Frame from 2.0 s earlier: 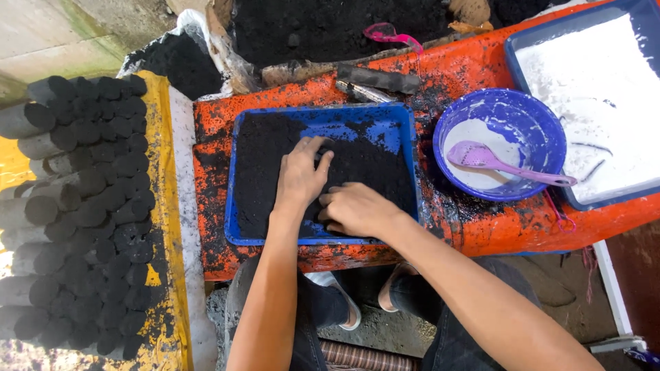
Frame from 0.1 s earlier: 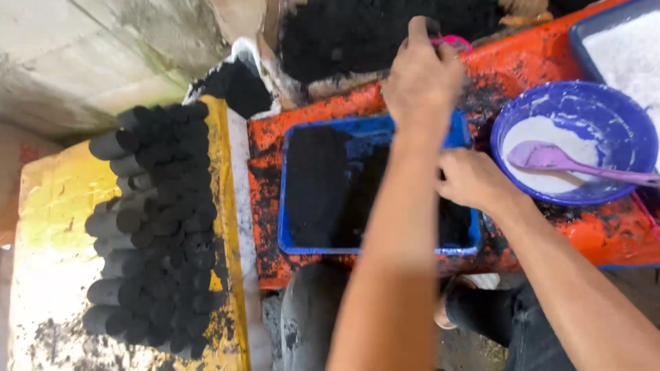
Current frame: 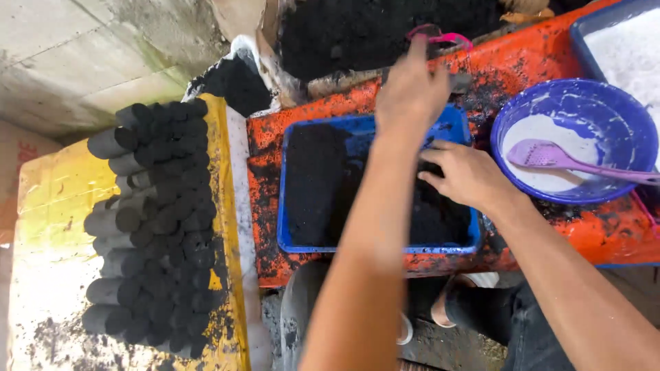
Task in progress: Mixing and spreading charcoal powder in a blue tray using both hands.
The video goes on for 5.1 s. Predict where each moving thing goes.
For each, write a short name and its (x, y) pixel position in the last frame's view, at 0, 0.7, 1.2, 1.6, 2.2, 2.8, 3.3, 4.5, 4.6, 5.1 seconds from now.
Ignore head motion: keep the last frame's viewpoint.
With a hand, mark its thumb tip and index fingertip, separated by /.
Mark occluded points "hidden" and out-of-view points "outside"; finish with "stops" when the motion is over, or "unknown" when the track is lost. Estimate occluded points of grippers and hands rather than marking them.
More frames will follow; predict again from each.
black charcoal powder mixture: (345, 196) (396, 202) (397, 201) (397, 206) (400, 206) (396, 196) (394, 196) (409, 193) stops
left hand: (440, 74)/(429, 60) (392, 180)/(390, 172) (390, 193)/(381, 175) (386, 201)/(385, 187) (399, 188)/(388, 185) (388, 191)/(383, 170) (384, 192)/(373, 174) (399, 171)/(398, 164) (402, 176)/(398, 169) (407, 192)/(400, 167)
right hand: (422, 179)/(417, 164) (419, 182)/(416, 172) (402, 193)/(402, 184) (401, 193)/(400, 175) (404, 189)/(408, 175) (408, 196)/(409, 188) (419, 192)/(419, 193) (430, 171)/(420, 154) (431, 170)/(423, 157) (427, 195)/(422, 167)

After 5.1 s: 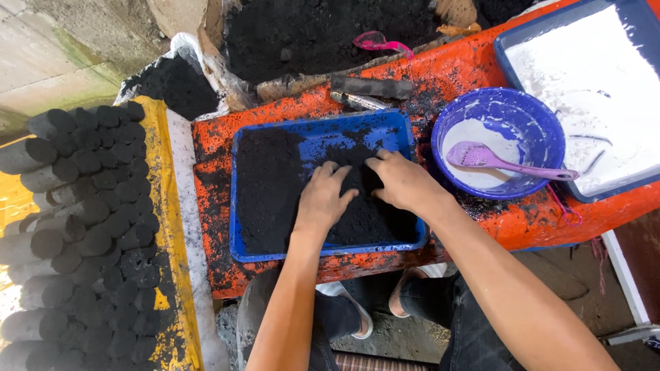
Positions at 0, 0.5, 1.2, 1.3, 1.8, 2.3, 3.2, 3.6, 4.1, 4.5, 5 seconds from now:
black charcoal powder mixture: (359, 198) (354, 198) (352, 201) (352, 198) (349, 203) (350, 198) (352, 196) (363, 196) (364, 195) (380, 204) (384, 204)
left hand: (355, 193)/(347, 169) (348, 179)/(347, 168) (343, 181)/(347, 166) (342, 175)/(344, 160) (343, 190)/(343, 174) (349, 175)/(342, 163) (362, 211)/(340, 176) (383, 212)/(377, 175) (373, 194)/(372, 170) (376, 202)/(376, 191) (383, 215)/(385, 187)
right hand: (375, 195)/(369, 167) (369, 172)/(365, 166) (371, 187)/(359, 173) (368, 179)/(362, 167) (372, 218)/(353, 185) (367, 174)/(364, 163) (377, 216)/(365, 197) (525, 179)/(522, 161) (484, 232)/(474, 213) (434, 238)/(430, 218) (400, 226)/(398, 203)

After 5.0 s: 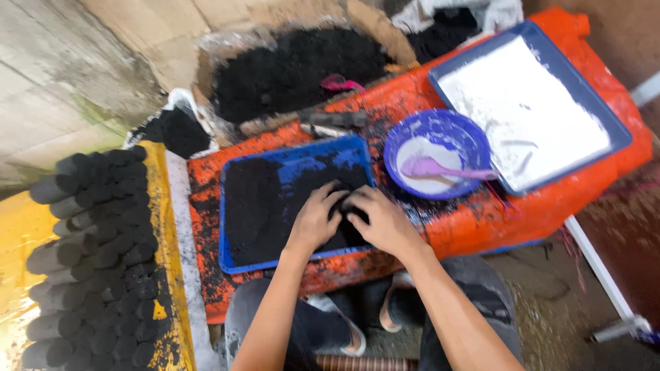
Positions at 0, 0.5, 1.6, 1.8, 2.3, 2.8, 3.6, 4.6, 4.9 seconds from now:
black charcoal powder mixture: (338, 204) (320, 204) (325, 203) (323, 202) (325, 201) (299, 196) (295, 200) (299, 197) (300, 198)
left hand: (341, 215)/(342, 192) (312, 209)/(318, 192) (316, 203)/(318, 181) (316, 198)/(311, 185) (332, 200)/(320, 181) (267, 223)/(271, 189) (255, 228)/(256, 184) (261, 223)/(260, 190) (262, 221)/(260, 190)
right hand: (347, 218)/(345, 200) (339, 203)/(330, 198) (335, 196)/(328, 180) (332, 184)/(328, 178) (324, 186)/(322, 174) (292, 215)/(286, 217) (284, 240)/(281, 248) (273, 243)/(278, 239) (288, 239)/(287, 235)

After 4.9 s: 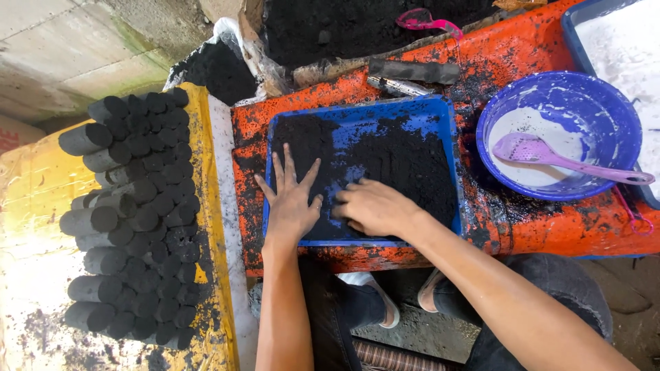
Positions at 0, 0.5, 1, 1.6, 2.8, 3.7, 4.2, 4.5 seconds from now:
black charcoal powder mixture: (366, 175) (373, 188) (399, 185) (397, 188) (382, 185) (384, 191) stops
left hand: (318, 199)/(320, 161) (361, 180)/(369, 156) (398, 195)/(398, 170) (392, 186)/(385, 167) (378, 174)/(375, 164) (376, 176)/(378, 163) (379, 175)/(380, 164) (381, 183)/(377, 161)
right hand: (346, 221)/(344, 216) (385, 173)/(380, 166) (409, 173)/(405, 162) (414, 200)/(410, 167) (392, 214)/(393, 210) (391, 169)/(401, 181) (397, 169)/(406, 187) (401, 179)/(408, 175)

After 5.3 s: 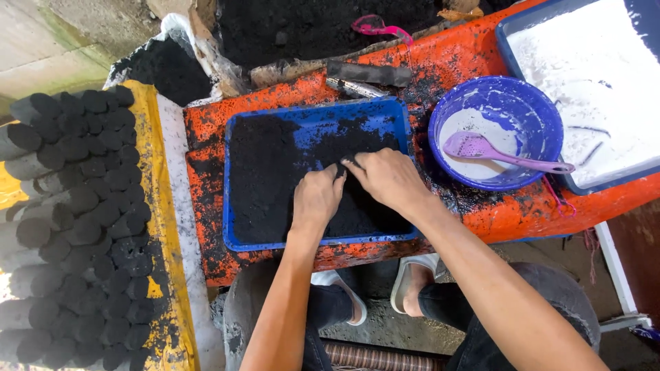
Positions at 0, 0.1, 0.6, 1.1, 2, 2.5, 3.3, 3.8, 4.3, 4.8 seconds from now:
black charcoal powder mixture: (349, 190) (350, 191) (350, 190) (350, 188) (347, 187) (347, 188) (348, 170) (357, 185) (340, 181) (347, 181)
left hand: (342, 177)/(335, 170) (342, 178)/(338, 174) (343, 174)/(339, 168) (342, 170)/(337, 166) (341, 173)/(333, 167) (342, 167)/(334, 183) (376, 197)/(375, 191) (356, 172)/(347, 179) (342, 171)/(335, 155) (338, 157)/(340, 160)
right hand: (354, 165)/(366, 176) (353, 165)/(366, 180) (356, 165)/(367, 174) (365, 160)/(367, 158) (356, 160)/(365, 174) (357, 159)/(368, 172) (372, 149)/(373, 147) (374, 159)/(364, 149) (351, 194)/(346, 167) (357, 170)/(367, 180)

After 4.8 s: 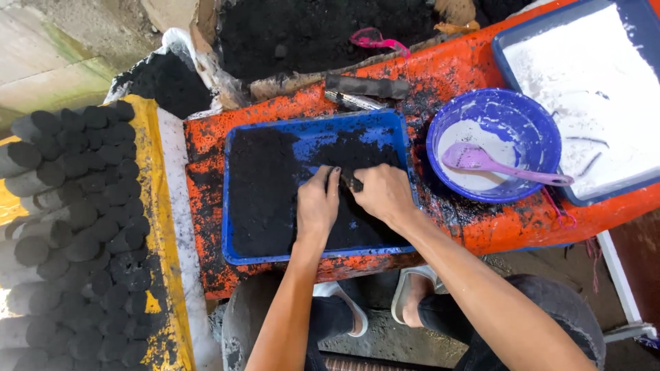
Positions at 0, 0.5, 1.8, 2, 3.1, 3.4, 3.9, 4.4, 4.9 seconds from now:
left hand: (335, 170)/(338, 173) (339, 175)/(339, 176) (351, 181)/(336, 204) (352, 183)/(340, 200) (352, 182)/(339, 195) (347, 186)/(343, 169) (355, 194)/(345, 173) (351, 183)/(339, 178) (344, 185)/(343, 171)
right hand: (355, 182)/(365, 192) (358, 172)/(368, 184) (366, 219)/(356, 171) (370, 249)/(355, 173) (370, 178)/(370, 169) (366, 176)/(369, 173) (364, 186)/(362, 164) (365, 189)/(358, 168) (362, 190)/(356, 171)

